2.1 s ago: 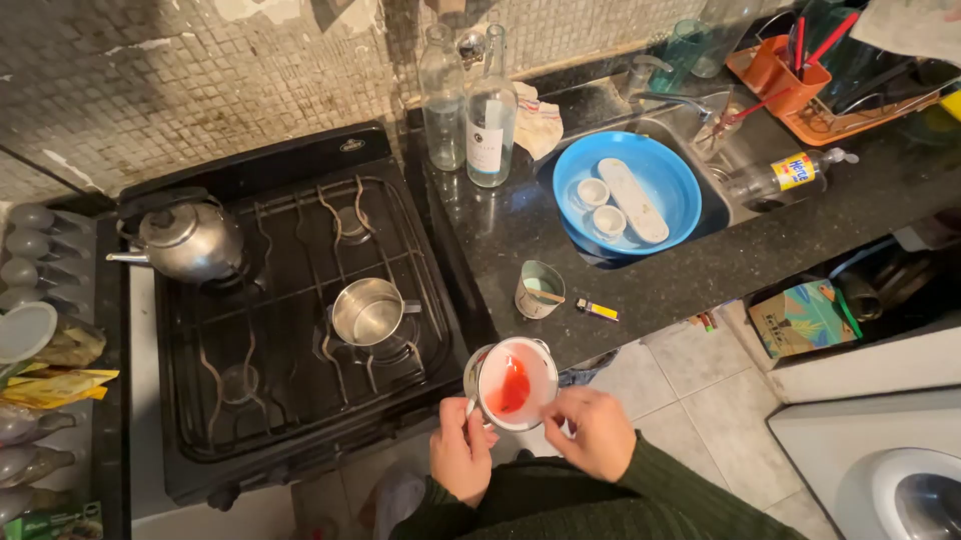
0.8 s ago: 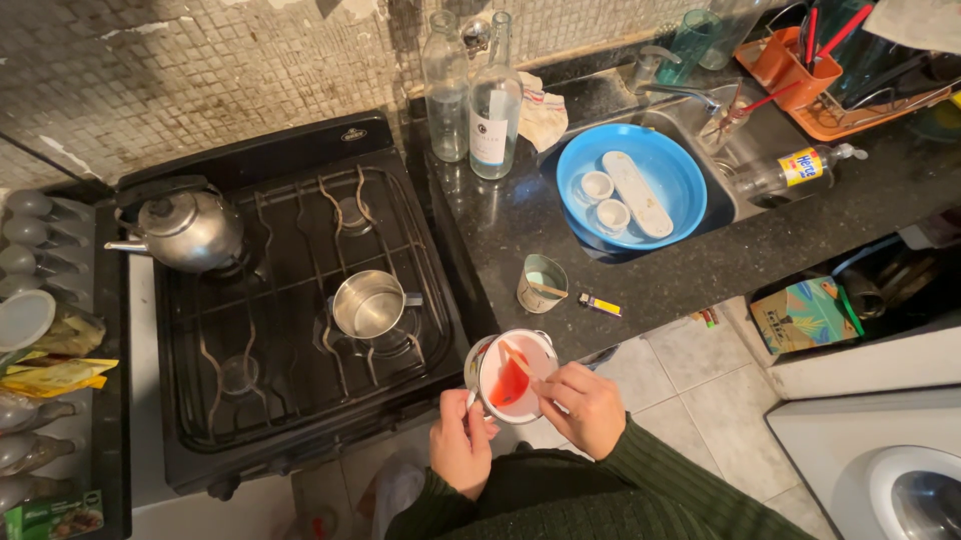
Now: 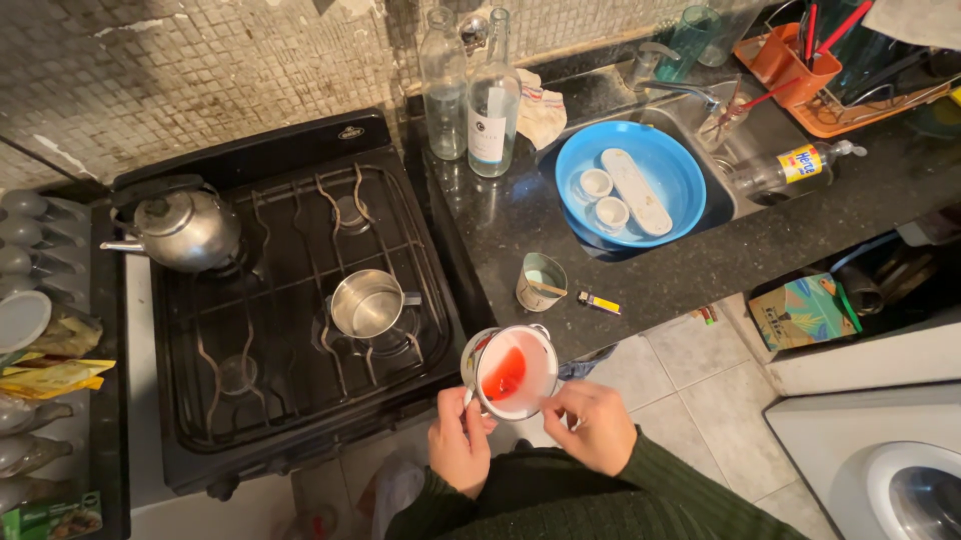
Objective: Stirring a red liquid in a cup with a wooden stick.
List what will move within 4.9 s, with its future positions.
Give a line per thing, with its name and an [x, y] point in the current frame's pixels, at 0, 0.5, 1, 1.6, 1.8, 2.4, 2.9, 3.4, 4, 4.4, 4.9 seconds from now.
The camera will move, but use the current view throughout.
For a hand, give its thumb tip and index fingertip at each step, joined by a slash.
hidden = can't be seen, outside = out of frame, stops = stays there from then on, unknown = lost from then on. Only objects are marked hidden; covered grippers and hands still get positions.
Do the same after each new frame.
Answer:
right hand: [550, 414]/[547, 410] [556, 416]/[552, 411] [560, 402]/[557, 396] [567, 413]/[562, 411] [569, 399]/[564, 394] [567, 402]/[562, 396] [566, 401]/[560, 394] [563, 416]/[557, 410] [565, 403]/[561, 398] [563, 409]/[559, 403] [567, 398]/[561, 391]

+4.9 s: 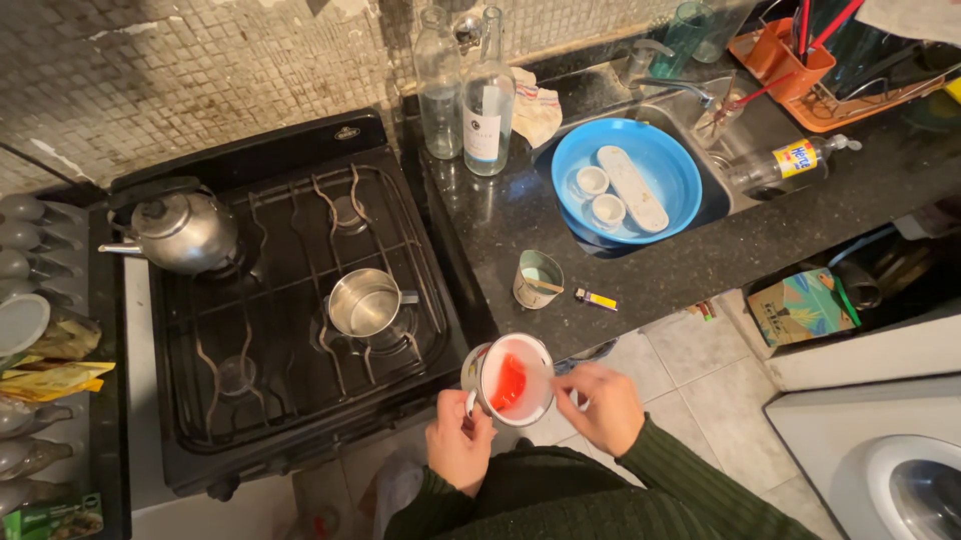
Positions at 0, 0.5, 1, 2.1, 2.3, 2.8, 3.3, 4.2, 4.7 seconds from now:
wooden stirring stick: [536, 380] [538, 379] [533, 404] [539, 387] [542, 382] [536, 392] [537, 377] [529, 382] [511, 397]
left hand: [480, 414]/[469, 402] [479, 415]/[469, 403] [480, 414]/[470, 402] [480, 417]/[471, 401] [481, 416]/[472, 402] [481, 415]/[472, 402] [481, 414]/[472, 403] [472, 415]/[464, 401] [456, 406]/[450, 393]
right hand: [563, 395]/[557, 388] [560, 394]/[556, 387] [559, 413]/[552, 405] [563, 405]/[559, 397] [565, 395]/[560, 387] [561, 410]/[554, 403] [565, 395]/[560, 387] [554, 398]/[549, 389] [535, 416]/[528, 406]

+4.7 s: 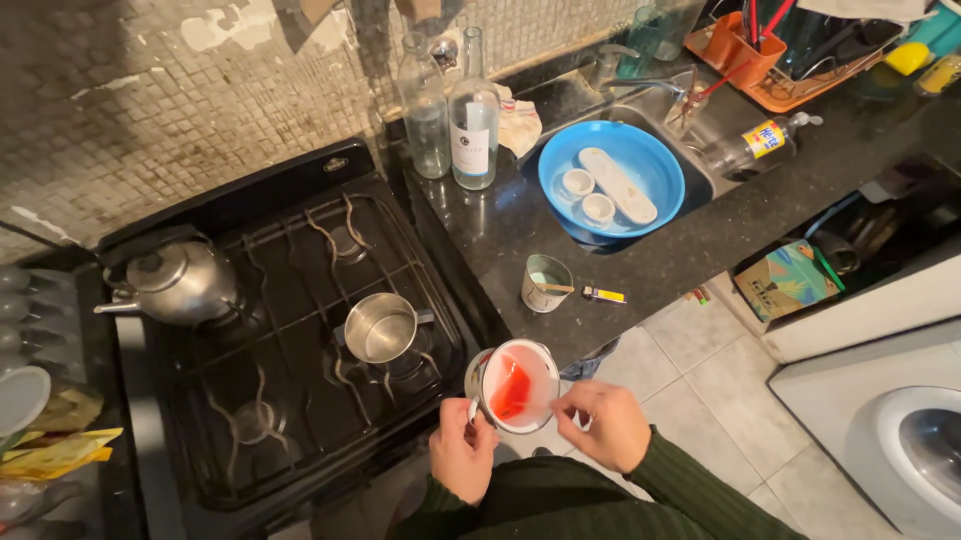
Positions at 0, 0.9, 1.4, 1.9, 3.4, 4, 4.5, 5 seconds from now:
wooden stirring stick: [538, 405] [529, 405] [527, 415] [526, 390] [525, 412] [526, 409] [529, 386] [532, 400]

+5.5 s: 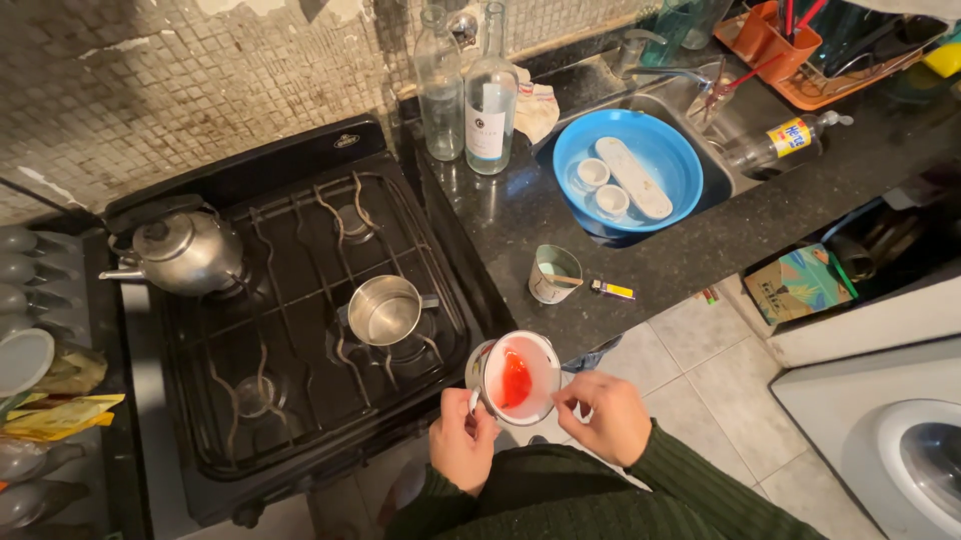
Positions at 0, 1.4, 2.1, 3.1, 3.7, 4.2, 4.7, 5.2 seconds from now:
white enamel mug: [515, 378] [548, 376] stops
wooden stirring stick: [541, 393] [576, 377] [578, 383] [576, 370] [576, 387] [579, 373] [576, 392] [576, 394]
left hand: [482, 413]/[473, 400] [518, 413]/[509, 402] stops
right hand: [564, 409]/[560, 403] [605, 393]/[599, 386] [605, 398]/[598, 391] [604, 386]/[599, 381] [605, 401]/[598, 395] [603, 386]/[600, 378] [604, 399]/[598, 393] [605, 406]/[598, 400]

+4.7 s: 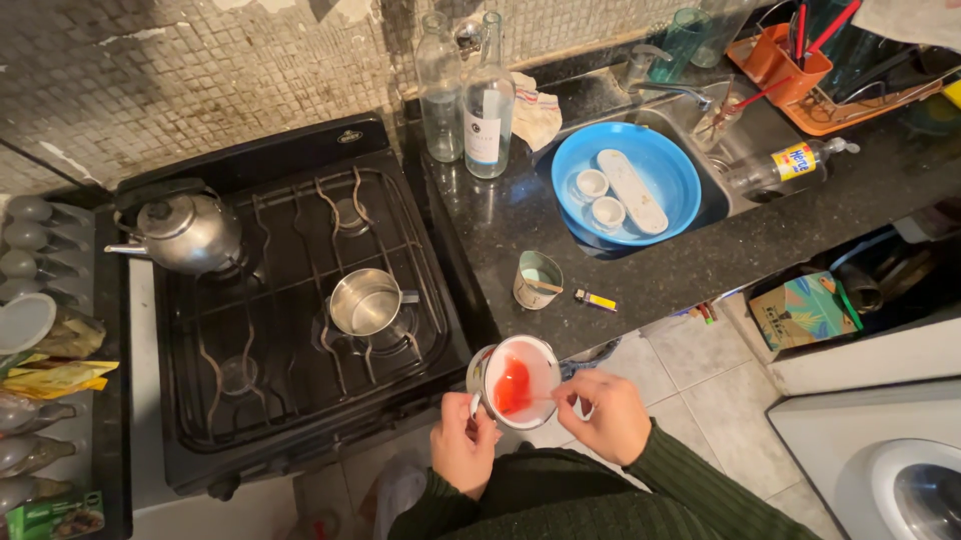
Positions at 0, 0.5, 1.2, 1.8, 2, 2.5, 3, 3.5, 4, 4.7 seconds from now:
wooden stirring stick: [538, 397] [537, 400] [542, 374] [541, 385] [543, 379] [542, 388] [538, 403] [540, 391] [544, 378] [538, 396]

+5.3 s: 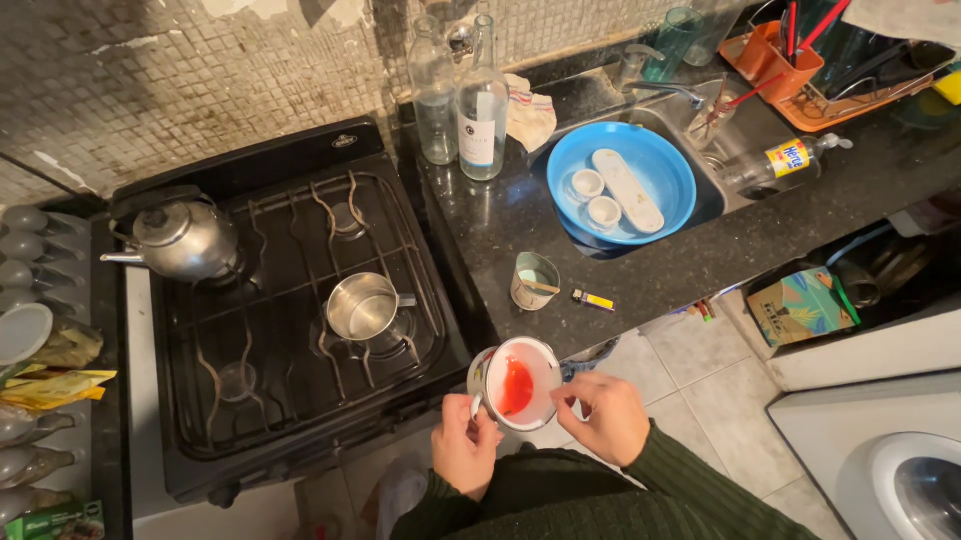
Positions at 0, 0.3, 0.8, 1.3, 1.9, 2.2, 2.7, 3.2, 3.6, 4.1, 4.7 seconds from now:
wooden stirring stick: [538, 395] [541, 379] [536, 401] [535, 407] [533, 406] [542, 369] [540, 368] [542, 370] [545, 376] [541, 376] [543, 407]
right hand: [562, 405]/[557, 397] [564, 396]/[560, 386] [563, 406]/[557, 399] [563, 418]/[556, 412] [564, 416]/[557, 411] [567, 388]/[565, 382] [567, 388]/[565, 381] [568, 390]/[563, 382] [568, 392]/[567, 387] [568, 393]/[563, 386] [565, 419]/[564, 416]

